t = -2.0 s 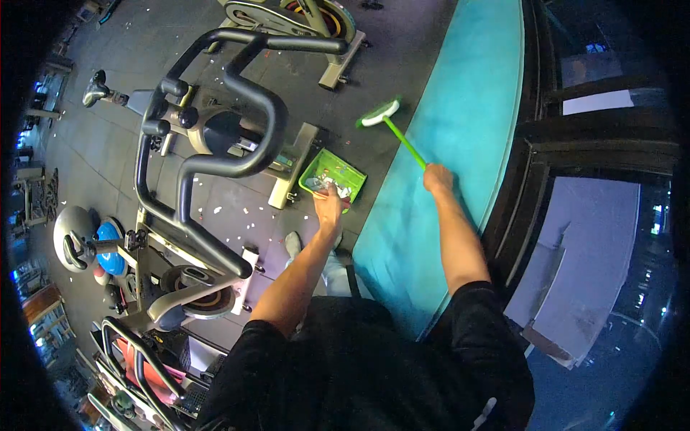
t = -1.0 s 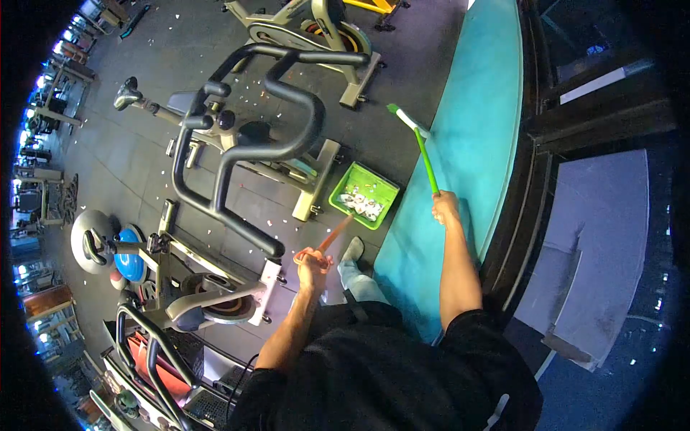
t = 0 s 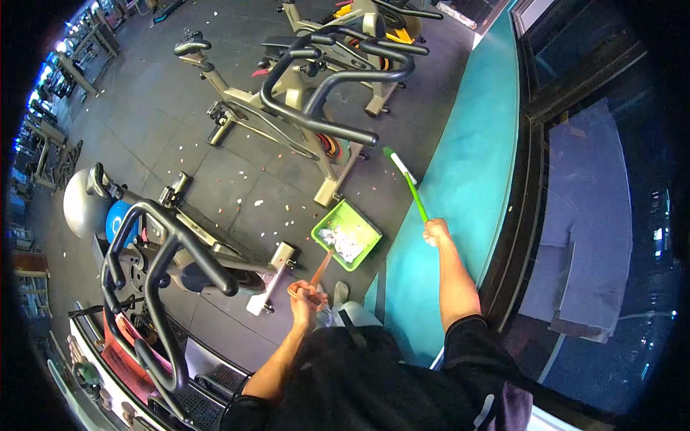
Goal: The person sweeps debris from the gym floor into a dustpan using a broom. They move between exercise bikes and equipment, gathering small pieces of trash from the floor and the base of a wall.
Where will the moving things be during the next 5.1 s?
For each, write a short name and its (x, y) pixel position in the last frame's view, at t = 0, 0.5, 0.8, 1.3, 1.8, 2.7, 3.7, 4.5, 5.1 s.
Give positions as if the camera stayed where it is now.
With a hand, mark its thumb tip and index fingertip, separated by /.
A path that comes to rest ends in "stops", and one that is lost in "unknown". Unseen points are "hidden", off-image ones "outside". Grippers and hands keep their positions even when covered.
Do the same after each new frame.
green broom: (414, 191) (408, 191) (422, 178) (405, 203) (390, 219) (416, 215) (385, 227) (398, 239) (366, 269)
green dustpan with orange handle: (346, 235) (334, 242) (333, 241) (330, 242) (332, 243) (332, 239) (332, 241) stops
left hand: (307, 288)/(305, 282) (313, 259)/(314, 260) (314, 250)/(319, 255) (315, 248)/(320, 254) (320, 248)/(324, 251) (315, 238)/(322, 245) (317, 239)/(320, 244) (314, 234)/(318, 239) (309, 236)/(313, 243)
right hand: (427, 223)/(426, 224) (423, 217)/(421, 219) (434, 211)/(432, 214) (424, 241)/(422, 244) (410, 250)/(409, 252) (437, 245)/(435, 249) (416, 257)/(416, 260) (418, 274)/(415, 278) (379, 305)/(378, 309)

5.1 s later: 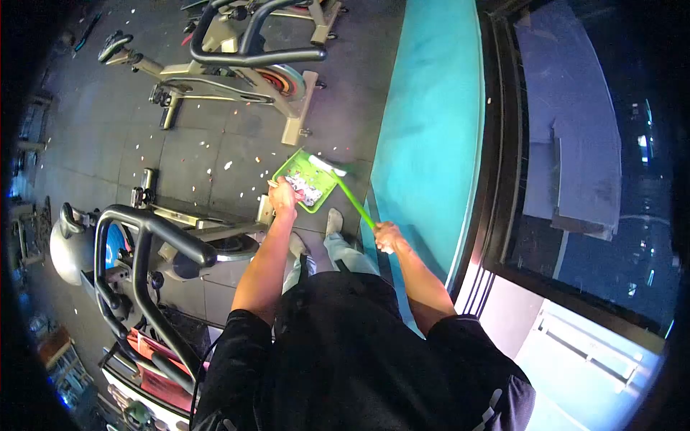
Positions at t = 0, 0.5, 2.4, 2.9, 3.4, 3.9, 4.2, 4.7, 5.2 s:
green broom: (350, 195) (374, 167) (359, 178) (382, 176) (358, 173) (356, 195) (360, 183) (347, 188) (358, 184)
left hand: (281, 178)/(288, 183) (275, 182)/(282, 186) outside (261, 366)/(255, 357) (266, 365)/(263, 361) (267, 369)/(267, 368) (277, 376)/(278, 377) (293, 386)/(296, 389) (267, 253)/(264, 251)
right hand: (375, 230)/(374, 234) (394, 209)/(394, 211) (380, 213)/(379, 214) (397, 217)/(396, 219) (378, 209)/(378, 210) (382, 235)/(381, 237) (384, 218)/(383, 222) (373, 217)/(373, 220) (381, 221)/(380, 224)

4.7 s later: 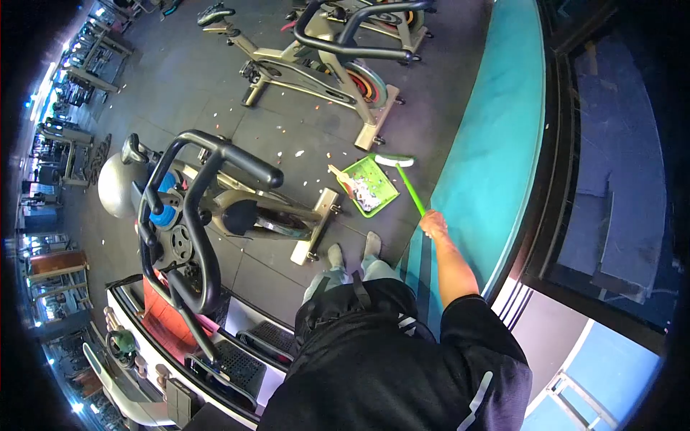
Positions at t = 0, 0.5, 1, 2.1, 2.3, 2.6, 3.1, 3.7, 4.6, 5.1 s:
green broom: (410, 186) (420, 187) (423, 195) (424, 198) (429, 182) (420, 164) (431, 188) (394, 194) (337, 177) (371, 197)
green dustpan with orange handle: (368, 186) (368, 186) (368, 186) (366, 190) (365, 189) (363, 182) (364, 185) (357, 213) (346, 230) (347, 229)
left hand: (295, 367)/(297, 371) (322, 216)/(318, 218) (351, 168)/(355, 175) (349, 174)/(351, 178) (342, 174)/(344, 177) (343, 170)/(344, 174) (315, 210)/(318, 212) (274, 302)/(281, 299) (280, 306)/(288, 303) (288, 294)/(296, 293)
right hand: (427, 219)/(427, 223) (433, 226)/(432, 230) (435, 237)/(432, 241) (449, 230)/(447, 236) (452, 221)/(449, 227) (436, 203)/(435, 210) (467, 225)/(467, 225) (443, 237)/(448, 226) (369, 200)/(371, 200) (408, 226)/(408, 229)

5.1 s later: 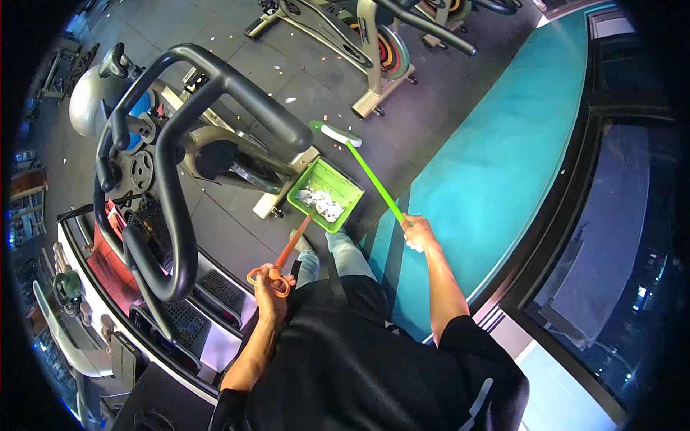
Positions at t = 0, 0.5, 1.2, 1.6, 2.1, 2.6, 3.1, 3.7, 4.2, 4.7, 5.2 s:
green broom: (372, 176) (360, 148) (401, 201) (401, 190) (391, 180) (402, 202) (380, 208) (384, 205) (407, 196) (392, 205) (390, 220)
green dustpan with orange handle: (325, 195) (329, 200) (308, 235) (339, 221) (335, 210) (328, 209) (325, 209) (323, 207) (326, 209) (330, 213) (329, 227)
left hand: (263, 269)/(271, 268) (260, 269)/(270, 268) (282, 260)/(288, 260) (321, 239)/(323, 240) (321, 228)/(324, 231) (324, 227)/(325, 229) (327, 227)/(327, 232) (322, 228)/(324, 232) (325, 228)/(326, 233) (329, 232)/(327, 235) (325, 239)/(329, 242)
right hand: (404, 218)/(401, 221) (385, 183)/(385, 186) (419, 247)/(419, 240) (416, 227)/(413, 230) (409, 223)/(408, 224) (423, 250)/(421, 247) (407, 253)/(404, 258) (417, 246)/(414, 248) (431, 225)/(428, 230) (411, 240)/(409, 243) (408, 258)/(408, 262)

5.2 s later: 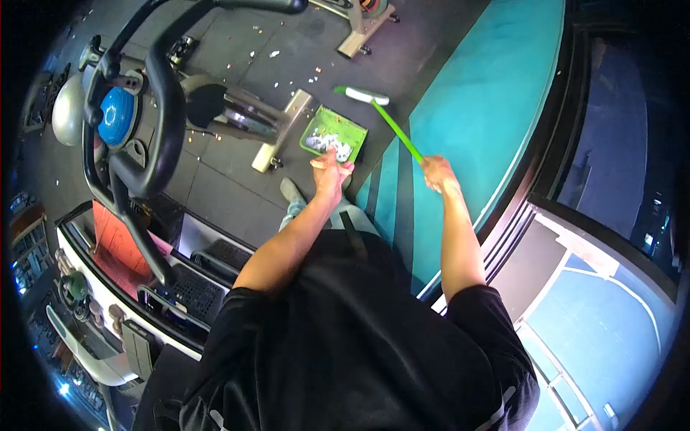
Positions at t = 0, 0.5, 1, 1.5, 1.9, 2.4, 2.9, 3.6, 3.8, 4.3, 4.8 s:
green broom: (396, 127) (386, 156) (376, 166) (384, 171) (352, 205) (262, 245) (284, 263) (339, 239) (334, 237) (296, 258) (263, 277)
green dustpan with orange handle: (333, 136) (327, 146) (321, 158) (286, 188) (227, 238) (177, 251) (156, 237) (281, 237) (287, 223) (270, 218) (260, 240)
left hand: (331, 147)/(335, 153) (333, 148)/(335, 153) (308, 180)/(312, 179) (209, 226)/(217, 222) (166, 280)/(174, 277) (149, 301)/(154, 297) (109, 272)/(118, 273) (244, 225)/(249, 228) (272, 209)/(274, 212) (270, 201)/(272, 207) (261, 211)/(264, 218)
right hand: (422, 164)/(422, 170) (418, 183)/(415, 187) (405, 193)/(403, 196) (392, 237)/(395, 229) (393, 261)/(405, 248) (319, 291)/(330, 272) (320, 339)/(332, 324) (339, 285)/(340, 280) (327, 277)/(325, 276) (277, 302)/(280, 295) (251, 312)/(249, 310)

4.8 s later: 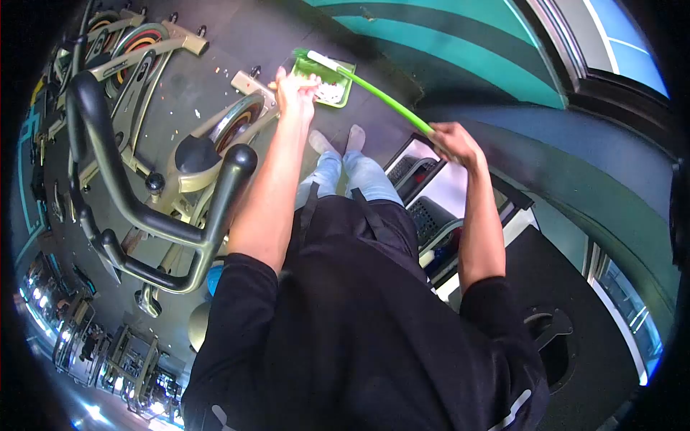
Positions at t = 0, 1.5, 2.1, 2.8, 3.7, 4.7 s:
green broom: (385, 99) (383, 87) (399, 80) (390, 100) (342, 271) (262, 291)
green dustpan with orange handle: (323, 83) (359, 112) (366, 115) (355, 117) (260, 268) (214, 313)
left hand: (279, 69)/(296, 74) (349, 118)/(358, 124) (356, 116)/(364, 119) (353, 131)/(354, 132) (224, 294)/(223, 287) (202, 343)/(202, 339)
right hand: (433, 134)/(431, 139) (421, 106)/(421, 109) (418, 88)/(424, 99) (425, 129)/(424, 132) (356, 325)/(364, 310) (295, 321)/(301, 322)

